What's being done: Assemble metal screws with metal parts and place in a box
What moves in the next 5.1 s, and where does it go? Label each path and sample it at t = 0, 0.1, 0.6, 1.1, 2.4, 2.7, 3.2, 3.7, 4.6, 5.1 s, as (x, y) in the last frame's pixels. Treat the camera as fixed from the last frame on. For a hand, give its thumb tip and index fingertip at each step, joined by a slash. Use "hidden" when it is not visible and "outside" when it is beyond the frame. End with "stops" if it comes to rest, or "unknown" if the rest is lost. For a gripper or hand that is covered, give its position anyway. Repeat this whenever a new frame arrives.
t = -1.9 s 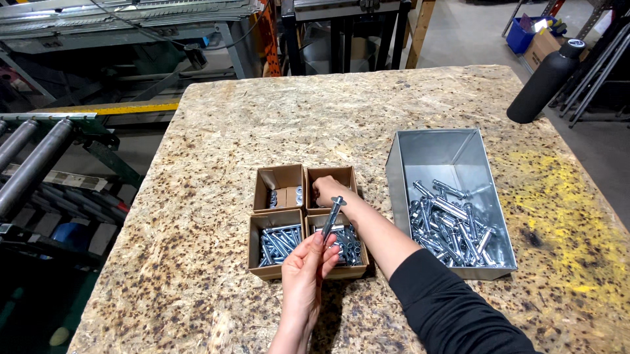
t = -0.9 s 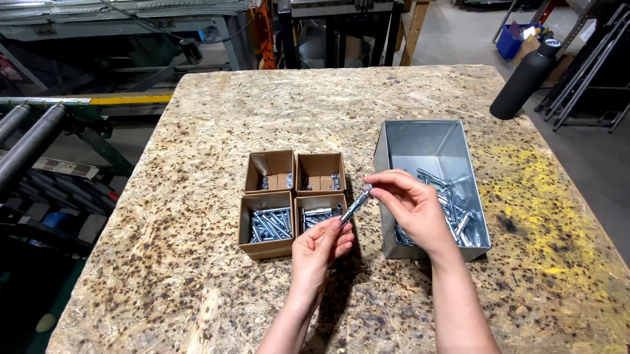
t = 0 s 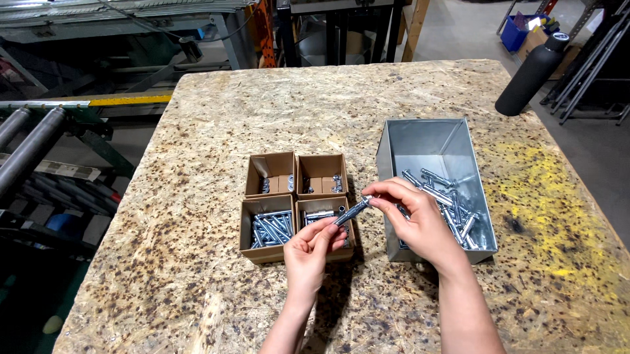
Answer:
metal bolt with sleeve and washer: (351, 212) (351, 212) (349, 210) (349, 209) (326, 199) (311, 196) (303, 200) (326, 202) (348, 208) (349, 207)
left hand: (334, 228)/(336, 218) (332, 228)/(335, 218) (333, 227)/(335, 216) (335, 225)/(337, 214) (314, 218)/(319, 212) (302, 220)/(305, 210) (293, 222)/(296, 211) (311, 219)/(315, 213) (330, 222)/(331, 214) (334, 219)/(335, 211)
right hand: (373, 202)/(362, 193) (371, 202)/(361, 193) (364, 199)/(359, 192) (360, 191)/(371, 200) (417, 225)/(417, 220) (302, 323)/(293, 310) (297, 336)/(291, 324) (341, 262)/(333, 252) (365, 195)/(360, 187) (365, 188)/(365, 204)

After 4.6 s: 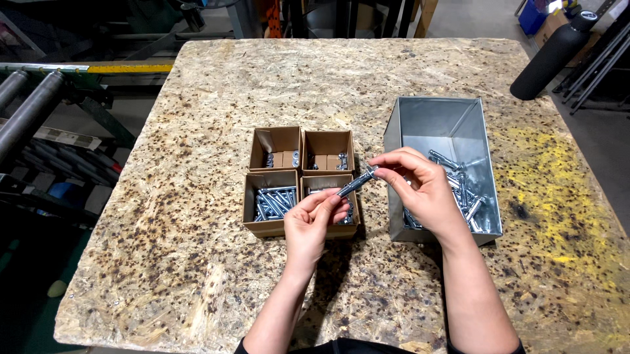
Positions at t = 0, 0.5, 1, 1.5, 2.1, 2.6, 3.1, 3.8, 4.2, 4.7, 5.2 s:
metal bolt with sleeve and washer: (355, 184) (356, 182) (358, 181) (357, 183) (359, 183) (330, 173) (322, 172) (332, 173) (338, 174) (346, 177) (355, 178)
small metal hex nut: (373, 168) (377, 166) (380, 164) hidden hidden hidden hidden (362, 153) (360, 151) (361, 163) (374, 166)
left hand: (336, 197)/(338, 189) (340, 194)/(342, 187) (337, 194)/(340, 187) (338, 195)/(338, 187) (338, 194)/(338, 185) (316, 186)/(321, 181) (309, 188)/(313, 181) unknown
right hand: (375, 170)/(371, 161) (375, 163)/(374, 179) (377, 170)/(372, 151) (379, 167)/(372, 167) (380, 161)/(390, 187) (387, 174)/(384, 159) (368, 165)/(366, 152) (362, 164)/(357, 160) (364, 153)/(362, 140) (360, 165)/(358, 153) (379, 158)/(384, 173)

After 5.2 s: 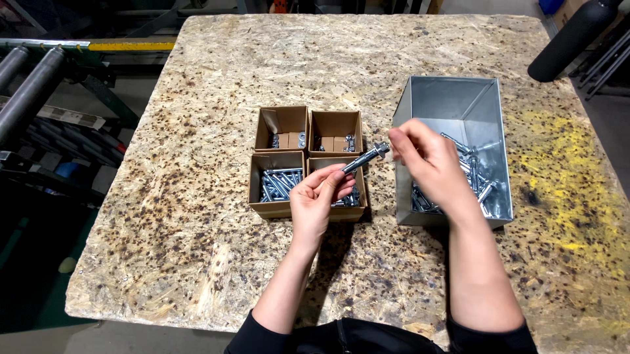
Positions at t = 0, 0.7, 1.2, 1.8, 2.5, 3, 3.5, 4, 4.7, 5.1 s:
metal bolt with sleeve and washer: (363, 159) (373, 165) (374, 166) (368, 159) (456, 163) hidden hidden hidden hidden hidden
long threaded metal bolt: hidden hidden hidden hidden hidden hidden hidden (295, 149) (367, 168) (342, 147)
left hand: (341, 172)/(343, 165) (351, 174)/(352, 167) (351, 174)/(353, 167) (346, 172)/(350, 165) (313, 168)/(309, 154) (293, 193)/(289, 175) (297, 195)/(300, 182) (305, 159)/(303, 160) (367, 189)/(360, 172) (335, 171)/(337, 164)
right hand: (389, 138)/(394, 154) (394, 150)/(398, 164) (397, 145)/(412, 180) (385, 157)/(382, 157) (455, 166)/(463, 163) (443, 166)/(450, 167) (423, 152)/(422, 150) (401, 157)/(397, 146) (380, 146)/(377, 136) (352, 189)/(348, 175)

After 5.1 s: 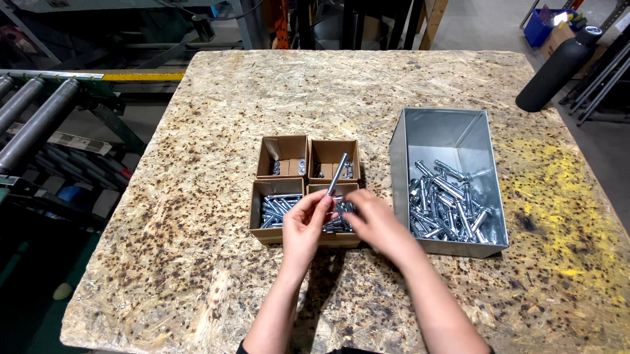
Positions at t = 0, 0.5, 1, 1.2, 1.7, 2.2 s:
long threaded metal bolt: (337, 175) (339, 174) (335, 175) (335, 176) (358, 188) (354, 189)
shiny slotted metal sleeve: hidden hidden hidden (351, 185) (397, 161) (357, 185)
left hand: (330, 198)/(333, 191) (329, 197)/(334, 189) (325, 197)/(330, 190) (323, 198)/(330, 191) (343, 206)/(345, 199) (347, 207)/(349, 196)
right hand: (347, 215)/(344, 201) (332, 211)/(328, 209) (340, 211)/(332, 210) (366, 182)/(360, 172) (410, 155)/(411, 143) (359, 178)/(363, 156)

